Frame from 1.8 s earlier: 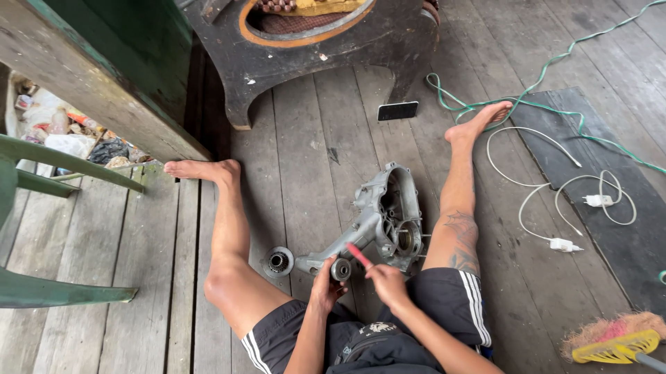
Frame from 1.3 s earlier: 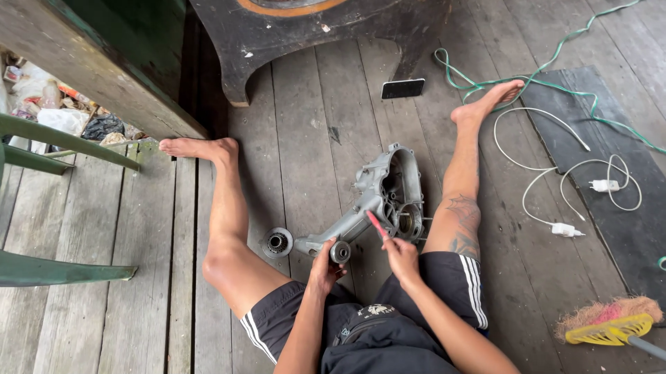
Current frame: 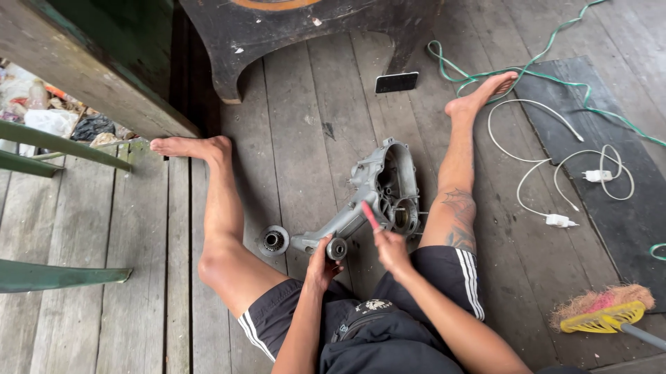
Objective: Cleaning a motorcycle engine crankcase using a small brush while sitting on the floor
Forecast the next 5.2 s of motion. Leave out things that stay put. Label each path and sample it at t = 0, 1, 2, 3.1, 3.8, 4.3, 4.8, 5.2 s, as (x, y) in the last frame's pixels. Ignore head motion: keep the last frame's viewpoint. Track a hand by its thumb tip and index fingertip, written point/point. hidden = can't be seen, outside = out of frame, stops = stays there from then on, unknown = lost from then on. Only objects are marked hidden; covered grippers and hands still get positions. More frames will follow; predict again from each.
small red brush: (371, 218) (363, 228) (348, 239) (362, 227) (363, 229) (374, 221) (347, 241) (359, 236)
right hand: (378, 230)/(377, 244) (371, 236)/(374, 260) (356, 247)/(362, 269) (369, 235)/(369, 259) (369, 237)/(369, 263) (378, 231)/(376, 255) (356, 250)/(356, 271) (367, 243)/(364, 265)

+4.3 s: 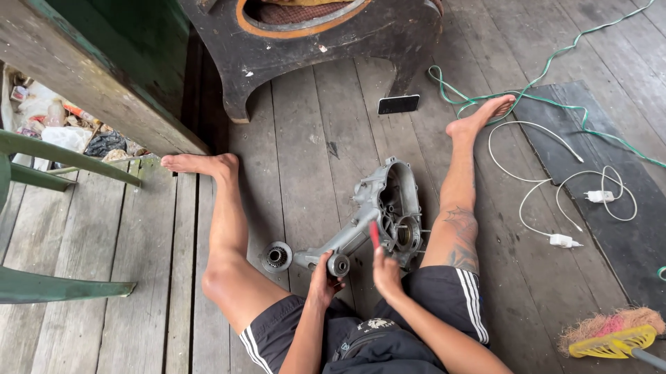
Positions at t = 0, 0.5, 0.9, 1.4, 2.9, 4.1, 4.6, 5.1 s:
small red brush: (376, 237) (349, 257) (362, 252) (379, 236) (397, 252) (405, 247) stops
right hand: (380, 247)/(378, 271) (358, 266)/(359, 288) (370, 259)/(366, 281) (382, 249)/(375, 269) (404, 266)/(399, 279) (413, 255)/(420, 272) (414, 253)/(420, 270) (419, 257)/(424, 270)

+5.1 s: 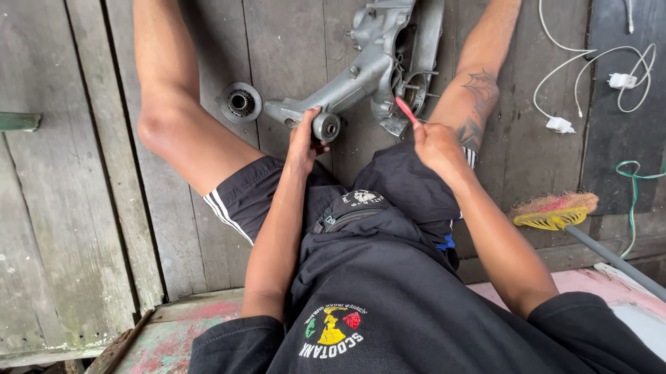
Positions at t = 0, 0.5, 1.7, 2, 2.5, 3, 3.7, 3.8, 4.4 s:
small red brush: (407, 112) (415, 113) (408, 113) (408, 114) (425, 112) (408, 72) (342, 117) (357, 105) (350, 97)
left hand: (321, 107)/(321, 126) (321, 107)/(320, 126) (321, 106)/(319, 125) (321, 106)/(320, 125) (322, 106)/(321, 125) (316, 109)/(321, 121) (317, 105)/(316, 124) (307, 103)/(314, 123) (290, 106)/(321, 120)
right hand: (419, 125)/(418, 140) (423, 121)/(418, 122) (412, 114)/(401, 112) (418, 123)/(412, 120) (428, 120)/(419, 125) (418, 89)/(415, 70) (359, 130)/(352, 127) (373, 117)/(367, 115) (368, 102)/(364, 103)

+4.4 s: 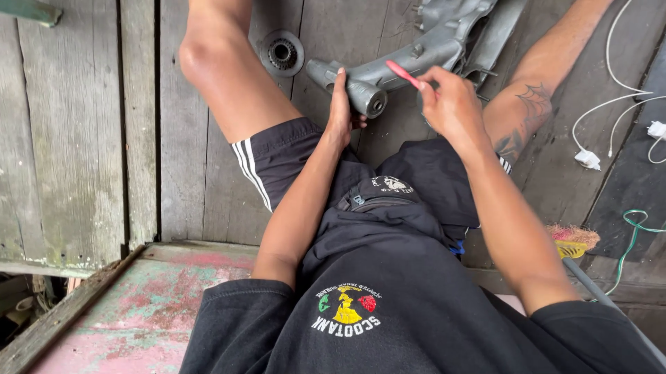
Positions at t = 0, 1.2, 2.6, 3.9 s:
small red brush: (407, 76) (391, 68) (357, 74) (381, 94)
grey metal engine crankcase: (443, 44) (444, 26) (439, 45) (436, 38)
left hand: (340, 70)/(364, 93) (339, 70)/(367, 95) (329, 78)/(363, 85) (323, 79)/(364, 82)
right hand: (425, 86)/(420, 86) (413, 61)/(408, 67) (374, 77)/(375, 84) (399, 92)/(408, 98)

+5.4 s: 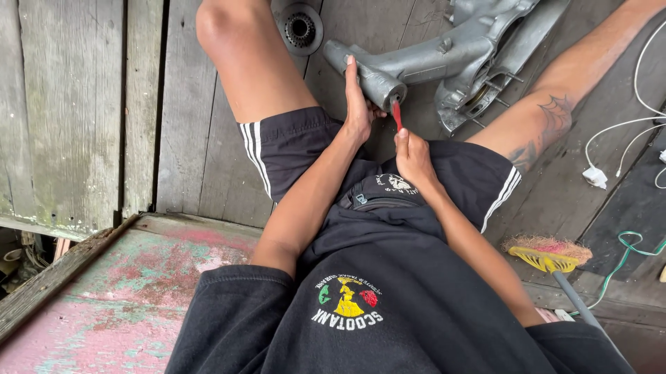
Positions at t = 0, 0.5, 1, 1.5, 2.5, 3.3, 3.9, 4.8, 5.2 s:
small red brush: (398, 116) (398, 104) (396, 120) (405, 104) (402, 102) (411, 121) (411, 112) (410, 110) (407, 109)
left hand: (349, 60)/(379, 79) (351, 58)/(380, 84) (349, 60)/(380, 82) (366, 60)/(356, 86) (333, 91)/(321, 89) (343, 92)/(323, 91) (334, 101)/(327, 105) (328, 90)/(318, 92) (391, 113)/(378, 73)
right hand: (403, 130)/(398, 148) (402, 119)/(396, 140) (401, 134)/(399, 157) (410, 121)/(404, 144) (410, 109)/(411, 111) (421, 137)/(418, 131) (423, 136)/(420, 128) (421, 134)/(415, 126) (416, 128)/(408, 128)

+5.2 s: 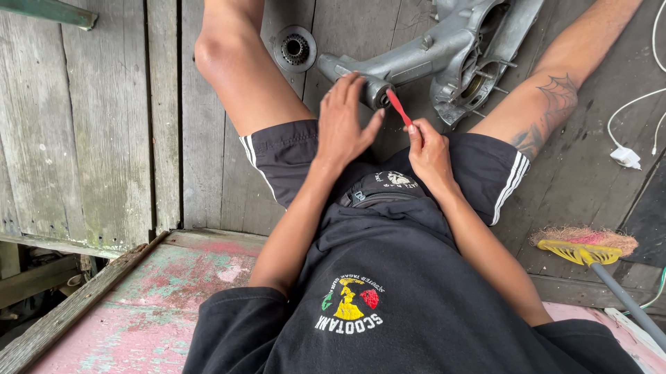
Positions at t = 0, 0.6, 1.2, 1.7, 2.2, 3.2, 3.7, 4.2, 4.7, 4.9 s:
small red brush: (400, 109) (399, 102) (407, 103) (400, 112) (395, 110) (414, 106) (406, 103) (420, 89) (451, 70) (410, 84)
left hand: (382, 114)/(364, 79) (387, 100)/(374, 71) (387, 100)/(374, 70) (388, 100)/(375, 71) (381, 114)/(365, 62) (379, 112)/(366, 62) (380, 114)/(366, 62) (392, 113)/(365, 62) (394, 113)/(365, 62) (400, 114)/(366, 61)
right hand: (411, 126)/(404, 128) (406, 117)/(402, 134) (414, 122)/(409, 138) (409, 128)/(407, 145) (407, 127)/(406, 147) (427, 122)/(427, 140) (419, 118)/(418, 131) (429, 106)/(429, 119) (455, 92)/(447, 107) (415, 103)/(411, 119)

